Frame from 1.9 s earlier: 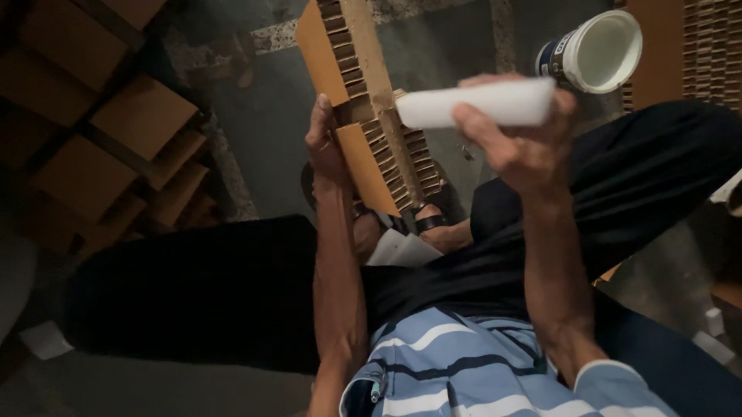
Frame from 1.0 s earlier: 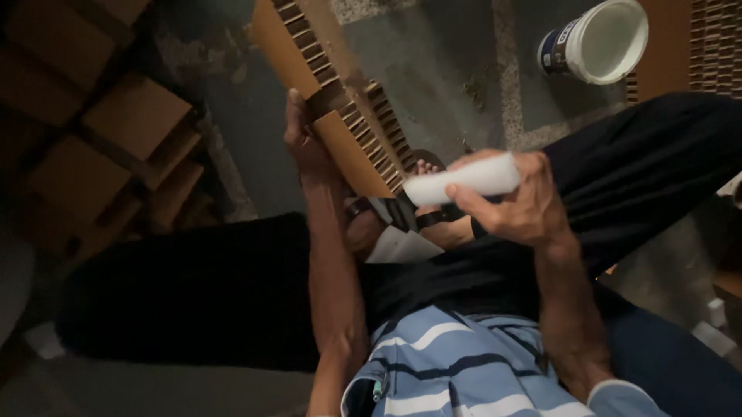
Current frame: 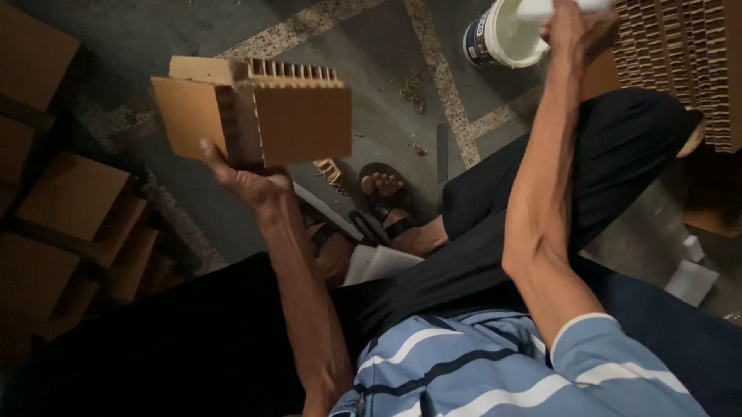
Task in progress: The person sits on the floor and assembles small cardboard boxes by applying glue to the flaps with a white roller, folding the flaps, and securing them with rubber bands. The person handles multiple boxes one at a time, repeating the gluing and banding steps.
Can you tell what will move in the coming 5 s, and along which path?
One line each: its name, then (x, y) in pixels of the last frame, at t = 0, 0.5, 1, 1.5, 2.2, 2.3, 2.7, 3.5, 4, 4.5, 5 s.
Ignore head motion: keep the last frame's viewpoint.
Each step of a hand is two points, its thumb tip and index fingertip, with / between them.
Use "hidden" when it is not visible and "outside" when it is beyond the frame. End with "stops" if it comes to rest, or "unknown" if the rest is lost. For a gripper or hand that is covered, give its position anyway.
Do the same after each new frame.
honeycomb cardboard corner box: (249, 110) (281, 96) (273, 98) (273, 98) (265, 97) (263, 96) (265, 97) (270, 68) (274, 101) (292, 109) (284, 80)
white foam glue roller: (562, 7) (524, 9) (323, 68) (342, 108) (358, 103) (341, 62) (346, 120) (436, 60) (555, 15) (551, 7) (508, 37)
left hand: (207, 148)/(215, 120) (251, 139)/(260, 113) (267, 133)/(272, 111) (263, 137)/(272, 119) (248, 139)/(256, 112) (252, 139)/(257, 113) (245, 138)/(253, 115) (252, 112)/(270, 89) (257, 142)/(263, 133) (269, 153)/(271, 146) (278, 112)/(256, 113)
right hand: outside/(562, 8) (528, 18)/(512, 13) (311, 78)/(312, 69) (341, 125)/(351, 98) (350, 114)/(356, 95) (327, 92)/(334, 69) (343, 130)/(340, 109) (426, 66)/(434, 50) outside/(579, 5) outside/(581, 1) (511, 29)/(504, 32)

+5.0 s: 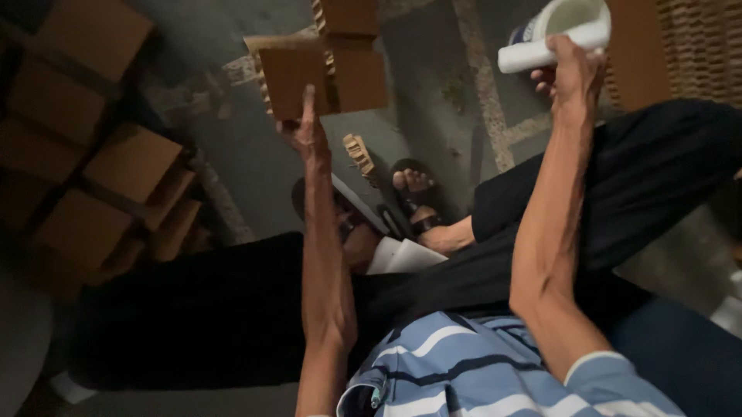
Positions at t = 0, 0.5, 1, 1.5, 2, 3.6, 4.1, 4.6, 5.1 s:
honeycomb cardboard corner box: (325, 64) (325, 72) (321, 80) (312, 85) (319, 82) (326, 83) (332, 78) (321, 73) (326, 73)
white foam glue roller: (553, 49) (432, 43) (348, 100) (327, 53) (354, 94) hidden (363, 10) (353, 69) (352, 63)
left hand: (315, 94)/(293, 93) (302, 121)/(278, 131) (310, 117)/(294, 128) (309, 114)/(296, 123) (310, 114)/(296, 123) (319, 117)/(301, 118) (301, 104)/(270, 94) (298, 84)/(296, 83) (337, 120)/(335, 112)
right hand: (557, 41)/(550, 44) (437, 49)/(435, 45) (340, 104)/(350, 89) (322, 57)/(335, 47) (346, 99)/(359, 99) unknown

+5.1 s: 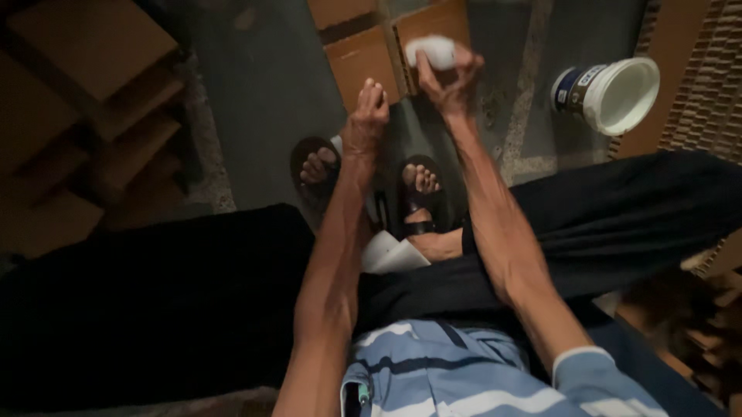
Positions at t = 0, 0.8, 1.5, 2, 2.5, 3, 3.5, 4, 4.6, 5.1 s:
honeycomb cardboard corner box: (385, 46) (388, 50) (389, 48) (385, 43) (377, 45) (407, 37) (379, 42) (389, 41) (381, 39) (386, 32)
white foam glue roller: (430, 52) (436, 86) (434, 83) (429, 43) (394, 24) (354, 29) (427, 22) (434, 81) (534, 77) (506, 79)
right hand: (415, 50)/(433, 40) (428, 90)/(443, 88) (422, 88)/(431, 78) (416, 50)/(429, 42) (378, 32)/(393, 23) (345, 40)/(355, 42) (410, 25)/(422, 12) (422, 89)/(432, 85) (522, 82)/(538, 64) (510, 99)/(516, 79)

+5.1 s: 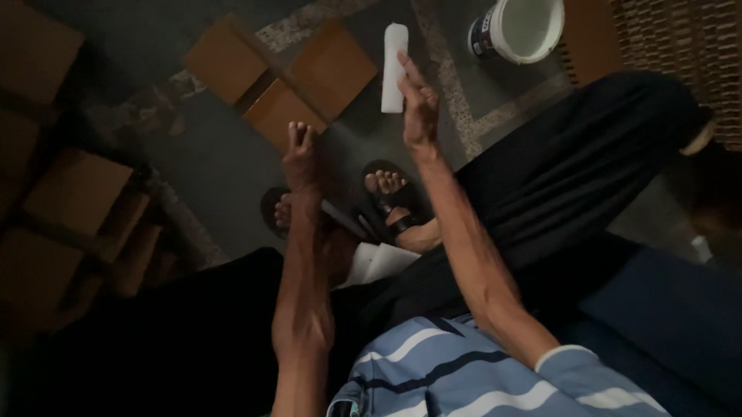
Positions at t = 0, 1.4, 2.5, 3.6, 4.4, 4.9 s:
honeycomb cardboard corner box: (282, 83) (276, 84) (256, 88) (275, 97) (270, 102) (280, 99)
white foam glue roller: (394, 67) (452, 21) stops
left hand: (307, 142)/(308, 125) (304, 146)/(306, 126) (285, 123)/(274, 117) (249, 90)/(243, 58) (272, 83)/(252, 66) (273, 78)/(252, 74)
right hand: (403, 83)/(396, 64) (410, 49)/(411, 44) (291, 103)/(292, 66) (303, 102)/(302, 51) (292, 84)/(291, 47) (417, 63)/(416, 60)

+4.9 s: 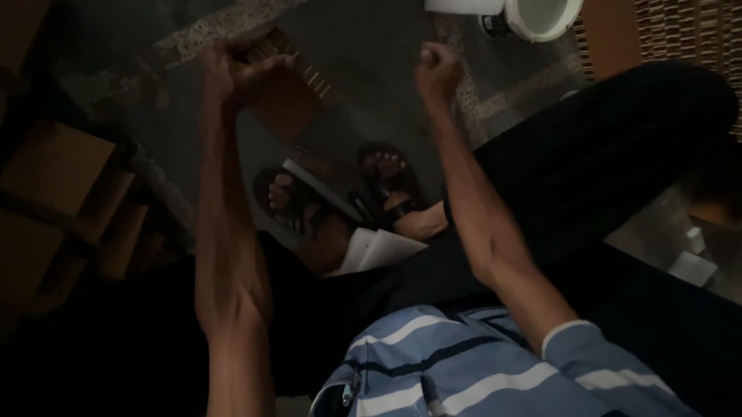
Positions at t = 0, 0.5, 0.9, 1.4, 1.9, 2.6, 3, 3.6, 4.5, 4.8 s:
honeycomb cardboard corner box: (282, 83) (284, 87) (283, 84) (291, 87) (290, 85) (272, 92) (280, 98) (286, 85) (263, 69) (244, 49)
thin tan rubber band: hidden hidden (416, 51) (332, 50) (289, 52) (270, 97) (286, 100) hidden hidden hidden
left hand: (275, 60)/(253, 55) (282, 60)/(259, 41) (282, 63)/(255, 50) (280, 61)/(266, 46) (291, 61)/(269, 33) (213, 117)/(195, 82) (226, 120)/(194, 103) (293, 54)/(209, 37) (328, 90)/(286, 83) (271, 81)/(256, 78)
right hand: (422, 49)/(422, 46) (431, 38)/(426, 38) (428, 38)/(429, 39) (340, 45)/(339, 44) (298, 53)/(297, 53) (298, 66)/(291, 16) (303, 79)/(298, 49) (342, 108)/(331, 81) (322, 87)/(330, 89) (308, 99)/(304, 87)

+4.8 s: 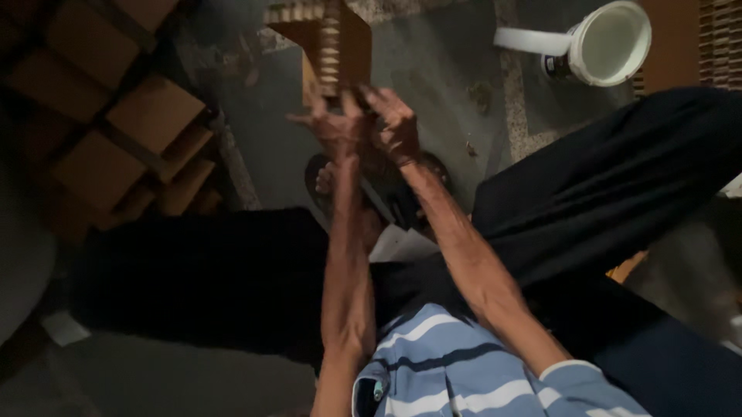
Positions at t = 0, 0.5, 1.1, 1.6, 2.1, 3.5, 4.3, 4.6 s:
honeycomb cardboard corner box: (328, 49) (304, 87) (348, 143) (348, 151) (349, 157) (345, 156) (355, 145) (356, 147)
thin tan rubber band: hidden (299, 78) (364, 138) (365, 142) (365, 158) (366, 154) (365, 139) (365, 141)
small honeycomb cardboard strip: hidden (370, 133) (395, 101) hidden hidden hidden hidden hidden
left hand: (346, 83)/(331, 77) (243, 108)/(260, 85) (314, 145)/(299, 149) (311, 153)/(306, 150) (324, 154)/(308, 154) (323, 150)/(332, 143) (309, 143)/(326, 137) (313, 144)/(328, 139)
right hand: (376, 105)/(374, 93) (372, 144)/(372, 123) (393, 109)/(388, 103) (403, 178)/(437, 85) (401, 202)/(420, 91) (420, 192)/(425, 71) (428, 218)/(443, 111) (397, 224)/(423, 125)

